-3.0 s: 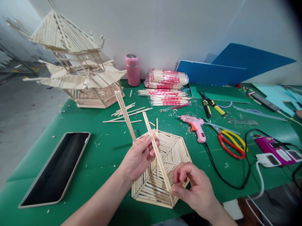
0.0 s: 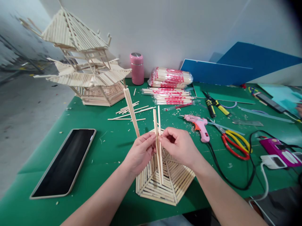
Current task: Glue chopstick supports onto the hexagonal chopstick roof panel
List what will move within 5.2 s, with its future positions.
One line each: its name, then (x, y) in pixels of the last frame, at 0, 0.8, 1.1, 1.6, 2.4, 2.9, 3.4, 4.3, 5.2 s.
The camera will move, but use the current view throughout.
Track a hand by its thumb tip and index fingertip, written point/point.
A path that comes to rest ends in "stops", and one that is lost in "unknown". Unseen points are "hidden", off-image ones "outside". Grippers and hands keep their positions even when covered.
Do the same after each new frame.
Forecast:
bundle of wooden chopsticks: (158, 148) (158, 148) (159, 148) (162, 154) (165, 153) (171, 137) (181, 126) (184, 122) (177, 104)
left hand: (158, 137)/(159, 137) (159, 138)/(159, 138) (159, 138)/(160, 137) (162, 141)/(167, 143) (164, 141)/(170, 141) (169, 148)/(176, 149) (172, 149)/(174, 151) (170, 146)/(174, 149) (195, 94)/(197, 93)
right hand: (161, 138)/(163, 145) (159, 140)/(164, 145) (160, 140)/(164, 145) (165, 122)/(165, 124) (166, 121)/(164, 126) (176, 112)/(173, 114) (196, 103)/(191, 104) (178, 125)/(174, 131) (172, 114)/(173, 119)

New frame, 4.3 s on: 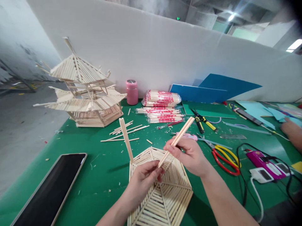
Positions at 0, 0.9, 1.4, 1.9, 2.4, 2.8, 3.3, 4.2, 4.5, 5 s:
bundle of wooden chopsticks: (175, 143) (168, 125) (172, 126) (173, 126) (172, 125) (170, 126) stops
left hand: (164, 168)/(168, 170) (182, 117)/(184, 116) (187, 120)/(188, 124) (171, 128)/(173, 126) (168, 132)/(169, 135) (167, 132)/(170, 134) (169, 132)/(169, 126) (179, 117)/(179, 125) (180, 117)/(179, 125) (173, 126)/(176, 129)
right hand: (169, 148)/(166, 153) (165, 134)/(166, 139) (167, 139)/(166, 143) (167, 139)/(166, 141) (166, 139)/(165, 140) (166, 139)/(166, 141) (166, 139)/(166, 143) (166, 141)/(170, 145) (166, 137)/(168, 141) (165, 136)/(167, 141)

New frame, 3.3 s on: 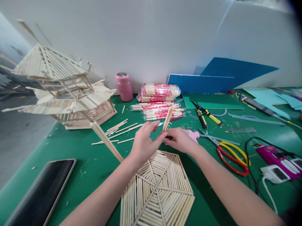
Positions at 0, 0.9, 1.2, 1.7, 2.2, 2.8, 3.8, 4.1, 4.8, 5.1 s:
bundle of wooden chopsticks: (166, 124) (164, 125) (164, 126) (163, 126) (161, 131) (158, 150) (171, 188) (201, 158) outside outside
left hand: (165, 133)/(165, 125) (175, 115)/(174, 124) (175, 115)/(175, 125) (169, 126)/(172, 129) (168, 122)/(167, 127) (163, 134)/(162, 139) (177, 199)/(184, 207) (179, 205)/outside outside outside
right hand: (163, 139)/(163, 143) (163, 141)/(167, 146) (162, 138)/(165, 142) (160, 137)/(164, 142) (164, 165)/(171, 169) (162, 189)/(177, 196) (173, 170)/(171, 176) (205, 137)/(204, 144) outside outside

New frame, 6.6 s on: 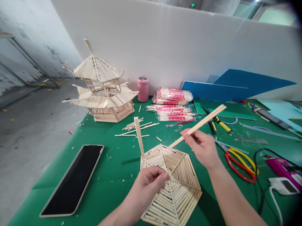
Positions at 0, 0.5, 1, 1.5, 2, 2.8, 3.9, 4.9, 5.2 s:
bundle of wooden chopsticks: (197, 127) (167, 143) (193, 188) (184, 185) (181, 180) stops
pink hot glue gun: (200, 141) (200, 141) (199, 140) (203, 139) (187, 142) (186, 146) (185, 146) (184, 148) (186, 148)
left hand: (170, 174)/(170, 184) (164, 153)/(171, 150) (176, 175)/(183, 167) (173, 176)/(179, 169) stops
right hand: (185, 136)/(181, 135) (165, 149)/(162, 146) (199, 145)/(200, 141) (200, 145)/(201, 143) (187, 151)/(185, 147) (186, 155)/(183, 149) (185, 154)/(182, 148) (184, 156)/(181, 149) (185, 157)/(182, 148)

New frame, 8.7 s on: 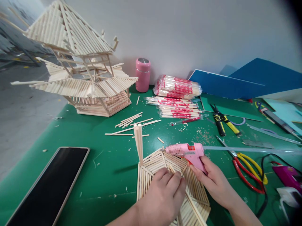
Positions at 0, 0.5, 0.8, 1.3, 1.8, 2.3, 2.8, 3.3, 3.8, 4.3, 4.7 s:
left hand: (181, 192)/(186, 181) (181, 192)/(186, 181) (181, 193)/(186, 182) (182, 192)/(186, 181) (182, 193)/(186, 182) (182, 192)/(186, 182) (181, 192)/(186, 182) (181, 192)/(186, 182) (181, 193)/(186, 181) (182, 191)/(186, 181) (174, 178)/(180, 168)
right hand: (193, 167)/(187, 155) (193, 167)/(188, 155) (196, 166)/(191, 158) (195, 168)/(189, 156) (193, 165)/(188, 153) (194, 168)/(189, 157) (195, 167)/(189, 156) (196, 167)/(193, 163) (196, 168)/(190, 156) stops

